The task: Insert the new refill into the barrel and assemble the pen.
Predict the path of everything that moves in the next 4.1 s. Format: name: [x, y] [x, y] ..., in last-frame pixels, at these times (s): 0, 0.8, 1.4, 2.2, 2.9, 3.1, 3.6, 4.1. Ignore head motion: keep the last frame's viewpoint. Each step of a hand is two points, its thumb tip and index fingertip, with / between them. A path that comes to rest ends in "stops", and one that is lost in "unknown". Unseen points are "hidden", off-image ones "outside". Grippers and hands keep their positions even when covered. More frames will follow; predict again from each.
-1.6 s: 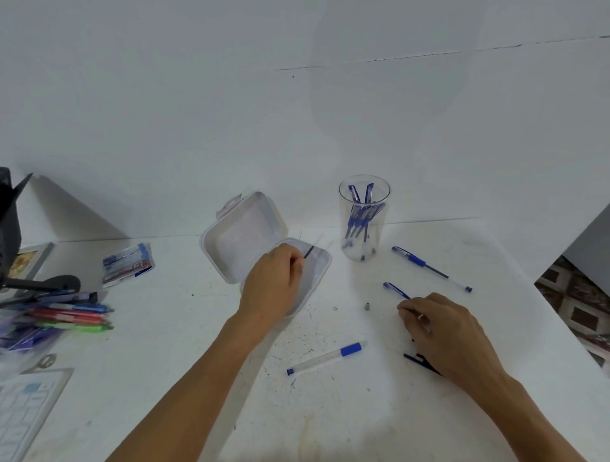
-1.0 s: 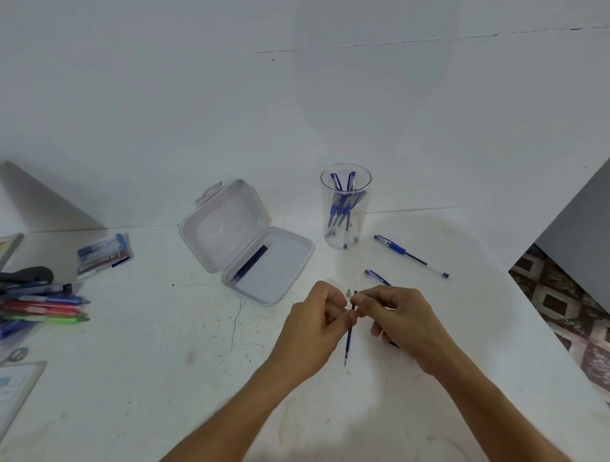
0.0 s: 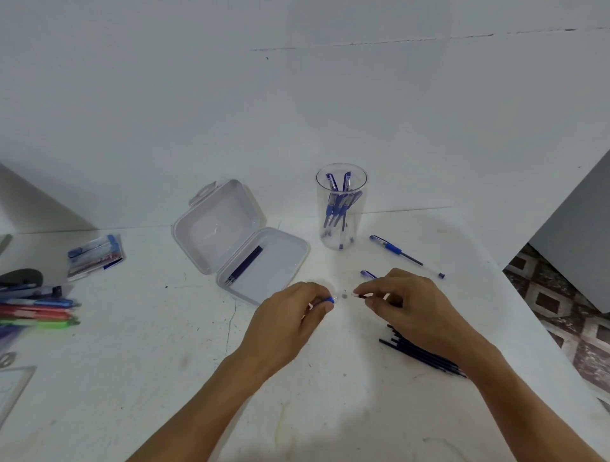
clear pen barrel with blue grip: [320, 302] [323, 298] [319, 299] [320, 300] [305, 301] [306, 299] [314, 301] [314, 299]
dark blue ink refill: [370, 297] [369, 293] [375, 292] [364, 291] [330, 287] [330, 284] hidden hidden
left hand: [330, 301]/[330, 298] [333, 297]/[338, 291] [331, 294]/[342, 284] [338, 296]/[345, 293] [319, 292]/[328, 287] [318, 291]/[325, 285] [328, 293]/[336, 288] [330, 291]/[339, 286]
right hand: [367, 297]/[354, 291] [370, 291]/[350, 284] [376, 290]/[349, 279] [363, 282]/[351, 255] [358, 276]/[343, 256] [340, 293]/[335, 280] [350, 282]/[345, 277] [349, 287]/[343, 282]

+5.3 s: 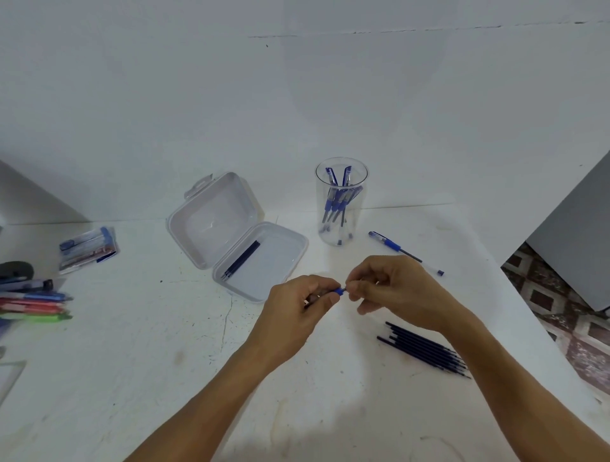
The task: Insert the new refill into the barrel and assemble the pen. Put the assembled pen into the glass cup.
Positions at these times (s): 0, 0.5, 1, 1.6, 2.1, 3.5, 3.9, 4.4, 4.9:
clear pen barrel with blue grip: [318, 296] [327, 296] [315, 284] [321, 279] [322, 279] [366, 154] [339, 190] hidden hidden
clear pen barrel with blue grip: [411, 255] [411, 255] [411, 255] [411, 255] [411, 255] [411, 255] [404, 249] [396, 240] [388, 232]
small silver pen tip: [347, 290] [347, 291] [339, 271] [344, 263] hidden hidden hidden hidden hidden
clear pen cap with blue clip: [369, 271] [369, 271] [369, 271] [362, 256] [352, 262] [404, 114] hidden hidden hidden
clear pen cap with blue clip: [377, 236] [377, 236] [377, 236] [377, 236] [377, 236] [377, 236] [377, 236] [377, 236] [373, 220]
left hand: [336, 292]/[342, 285] [338, 293]/[341, 286] [326, 279]/[331, 273] [333, 272]/[338, 268] [336, 273]/[344, 267] [354, 208]/[312, 173] [352, 209]/[322, 180] [339, 237]/[334, 225] [356, 248]/[356, 245]
right hand: [350, 284]/[348, 285] [348, 288]/[345, 290] [366, 263]/[368, 250] [362, 240]/[360, 242] [349, 252]/[348, 251] [392, 123]/[410, 100] [354, 172]/[349, 175] [389, 235]/[387, 224] [388, 234]/[383, 227]

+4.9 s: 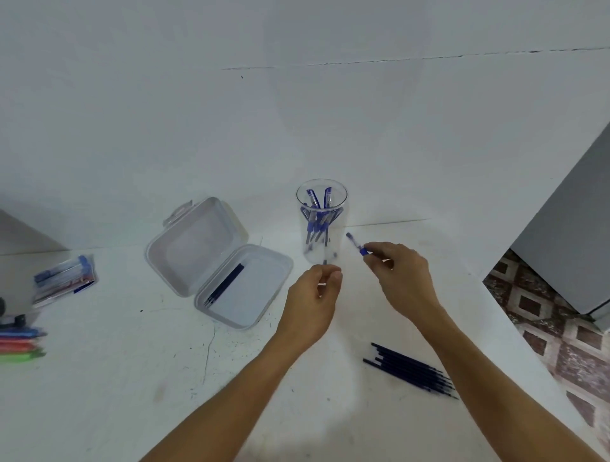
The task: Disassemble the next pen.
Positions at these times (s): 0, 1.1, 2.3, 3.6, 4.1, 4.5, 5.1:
clear pen barrel with blue grip: [368, 254] [313, 324] [324, 307] [329, 306] [327, 305] [317, 307] [316, 309]
clear pen cap with blue clip: [354, 241] [352, 297] hidden hidden hidden hidden [364, 288]
small silver pen tip: hidden [326, 309] [338, 299] [341, 300] [343, 296] [352, 289] [355, 301]
left hand: [338, 270]/[339, 266] [334, 314]/[312, 334] [330, 309]/[330, 300] [333, 307]/[332, 299] [332, 305]/[331, 296] [326, 308]/[326, 291] [327, 306]/[332, 297]
right hand: [370, 254]/[364, 247] [357, 296]/[352, 292] [360, 280]/[357, 280] [344, 300]/[338, 290] [347, 293]/[341, 293] [354, 291]/[349, 287] [360, 303]/[354, 300]

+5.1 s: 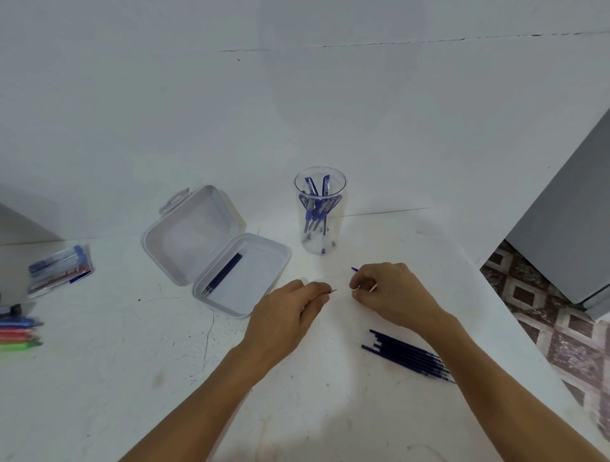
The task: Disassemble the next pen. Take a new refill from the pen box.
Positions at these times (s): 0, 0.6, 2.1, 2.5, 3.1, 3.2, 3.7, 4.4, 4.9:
clear pen barrel with blue grip: [313, 297] [311, 298] [315, 366] [313, 360] [269, 360] stops
dark blue ink refill: [332, 291] [336, 289] [399, 337] [383, 330] stops
dark blue ink refill: hidden hidden hidden hidden hidden hidden hidden [245, 265] [320, 290]
left hand: [326, 293]/[331, 285] [331, 293]/[331, 284] [322, 320]/[321, 309] [314, 322]/[320, 313] [268, 275]/[272, 274] [251, 260]/[254, 263] [231, 262]/[227, 266] [238, 258]/[231, 259] [316, 268]/[322, 270]
right hand: [358, 290]/[352, 288] [344, 284]/[341, 276] [417, 327]/[401, 325] [404, 314]/[385, 312] [381, 303]/[365, 301] [381, 302]/[364, 299] [373, 300]/[355, 298] [369, 295]/[352, 295] [321, 293]/[316, 279]

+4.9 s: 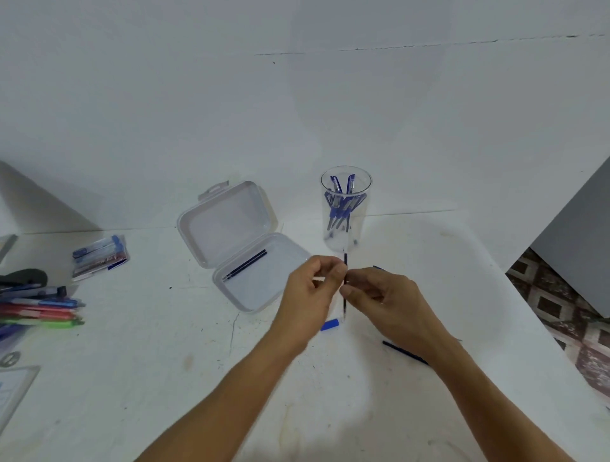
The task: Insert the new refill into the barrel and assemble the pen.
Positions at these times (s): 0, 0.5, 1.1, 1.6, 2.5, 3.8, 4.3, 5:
clear pen barrel with blue grip: [327, 326] [337, 324] [332, 280] [329, 283] [356, 296] [343, 286] [342, 286] [355, 289]
small silver pen tip: [373, 290] [373, 290] [373, 290] [373, 290] hidden [373, 289] [368, 275] [358, 289]
dark blue ink refill: [345, 284] [370, 289] [393, 289] [390, 289] [372, 292] [356, 282] [358, 280] hidden
left hand: [342, 262]/[347, 264] [336, 312]/[327, 299] [329, 280]/[331, 276] [326, 283]/[330, 274] [355, 292]/[361, 289] [337, 285]/[343, 289] [337, 283]/[344, 288] [342, 288]/[346, 294]
right hand: [345, 287]/[341, 274] [368, 293]/[360, 286] [392, 292]/[376, 284] [388, 293]/[373, 283] [377, 288]/[364, 229] [375, 284]/[370, 283] [376, 270]/[369, 269] [359, 282]/[358, 287]

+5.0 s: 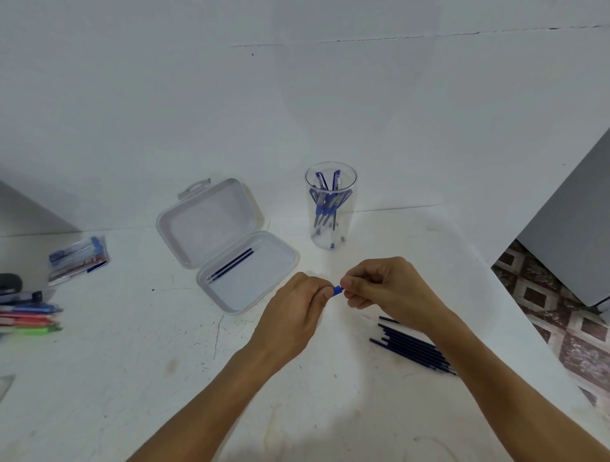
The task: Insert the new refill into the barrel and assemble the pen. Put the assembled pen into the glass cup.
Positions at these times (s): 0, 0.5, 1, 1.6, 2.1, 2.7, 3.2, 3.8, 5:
clear pen barrel with blue grip: [335, 291] [335, 283] [325, 287] [327, 286] [326, 285] [314, 277] [316, 275] [318, 278] [322, 273]
clear pen cap with blue clip: [370, 268] [370, 268] [370, 268] [370, 268] [370, 268] [370, 268] [367, 259] [355, 261] [353, 254]
small silver pen tip: [344, 287] [350, 278] [349, 282] [350, 279] [349, 278] [335, 266] [338, 260] [341, 268] hidden
left hand: [327, 286]/[332, 292] [343, 284]/[338, 284] [340, 284]/[340, 296] [342, 283]/[340, 291] [340, 282]/[341, 288] [324, 272]/[325, 277] [327, 269]/[330, 271] [330, 275]/[333, 267] [346, 268]/[323, 256]
right hand: [344, 280]/[343, 286] [350, 270]/[347, 277] [346, 266]/[352, 294] [347, 263]/[358, 292] [348, 275]/[348, 276] [380, 245]/[376, 252] [366, 262]/[366, 261] [352, 270]/[346, 258] [348, 264]/[341, 251]

